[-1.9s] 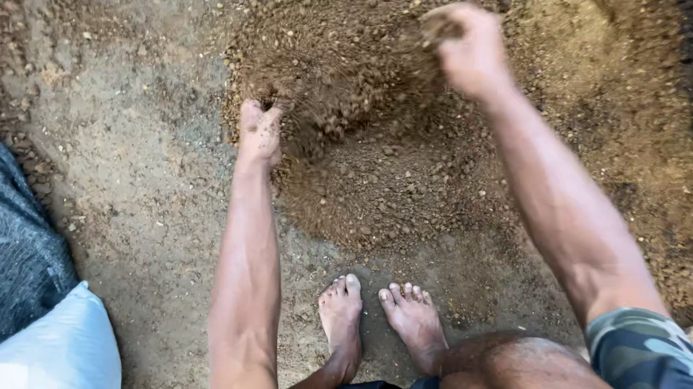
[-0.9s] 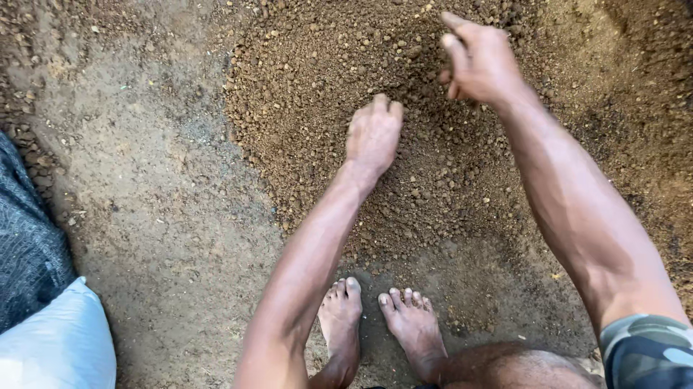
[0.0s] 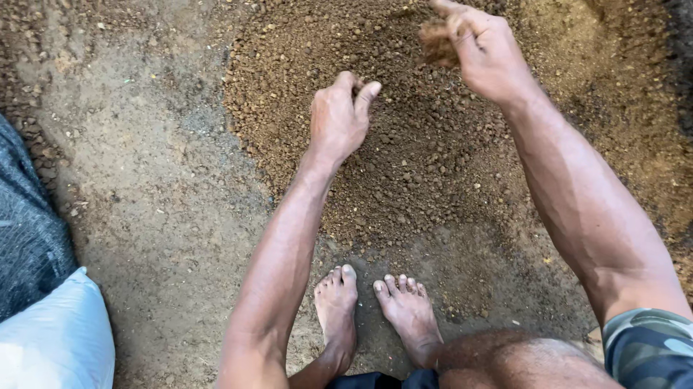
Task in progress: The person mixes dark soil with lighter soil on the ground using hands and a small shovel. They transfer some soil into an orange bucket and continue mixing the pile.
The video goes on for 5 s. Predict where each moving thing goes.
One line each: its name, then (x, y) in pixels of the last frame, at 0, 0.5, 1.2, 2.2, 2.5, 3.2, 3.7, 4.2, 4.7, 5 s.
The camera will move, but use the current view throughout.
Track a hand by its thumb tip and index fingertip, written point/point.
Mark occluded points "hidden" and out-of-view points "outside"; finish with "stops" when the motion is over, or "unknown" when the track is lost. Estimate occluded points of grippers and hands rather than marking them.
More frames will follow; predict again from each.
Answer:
pile of crumbly brown soil: (379, 108) (368, 104) (356, 108) (353, 113) (348, 115) (355, 115) (346, 118) (343, 120) (333, 121) (333, 132)
left hand: (374, 85)/(361, 100) (356, 134)/(327, 111) (277, 145)/(253, 131) (392, 164)/(388, 135) (386, 158)/(389, 156) (272, 129)/(252, 119) (252, 147)/(244, 131) (249, 149)/(248, 131) (241, 162)/(250, 165) (245, 168)/(254, 167)
right hand: (456, 26)/(435, 27) (466, 126)/(444, 113) (492, 80)/(499, 64) (462, 67)/(453, 69) (471, 61)/(461, 47) (545, 26)/(509, 15) (407, 39)/(388, 38) (434, 5)/(424, 2) (542, 67)/(494, 37) (412, 84)/(410, 80)

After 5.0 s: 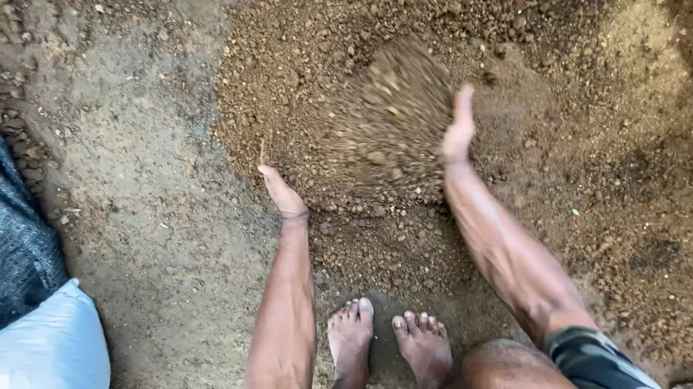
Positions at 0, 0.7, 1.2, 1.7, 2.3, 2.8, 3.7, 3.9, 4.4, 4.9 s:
pile of crumbly brown soil: (363, 135) (361, 146) (351, 155) (351, 156) (365, 140) (353, 136) (365, 156) (373, 157) (363, 148) (354, 154)
left hand: (256, 168)/(263, 159) (310, 295)/(331, 268) (315, 304)/(326, 268) (275, 189)/(262, 161) (414, 219)/(400, 175) (302, 141)/(307, 128) (384, 82)/(357, 123) (404, 115)/(373, 122) (374, 158)/(392, 151) (239, 139)/(235, 125)
right hand: (469, 94)/(461, 82) outside (321, 21)/(328, 16) (356, 50)/(360, 41) (426, 114)/(423, 108) outside (465, 101)/(452, 97) (465, 135)/(456, 130) (468, 169)/(454, 160) (431, 151)/(435, 160)

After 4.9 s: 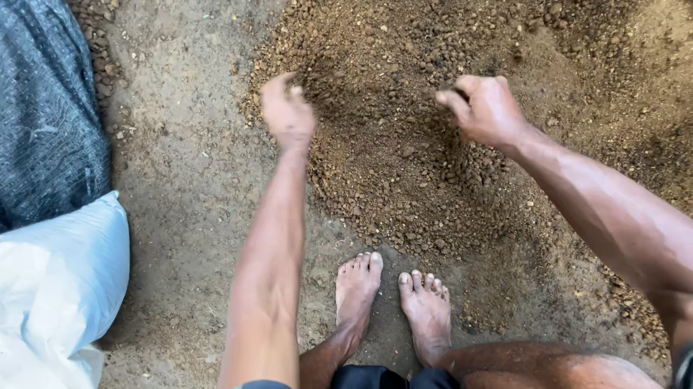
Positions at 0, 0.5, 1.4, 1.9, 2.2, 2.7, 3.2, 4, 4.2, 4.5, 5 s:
pile of crumbly brown soil: (384, 103) (378, 105) (373, 93) (401, 95) (470, 87) (451, 89) (440, 94) (420, 70) (407, 67) (462, 63) (560, 107)
left hand: (292, 85)/(291, 73) (292, 93)/(289, 83) (452, 42)/(430, 61) (425, 89)/(417, 67) (441, 68)/(434, 55) (508, 282)/(520, 272) (510, 296)/(525, 282) (463, 190)/(462, 194) (429, 147)/(430, 155) (411, 86)/(398, 102) (511, 293)/(515, 278)
right hand: (450, 97)/(452, 112) (445, 134)/(443, 126) (402, 169)/(375, 158) (377, 222)/(371, 212) (396, 168)/(408, 170) (517, 157)/(526, 149) (520, 146)/(521, 150) (489, 93)/(478, 78) (447, 72)/(445, 69) (528, 149)/(526, 113) (581, 222)/(611, 196)

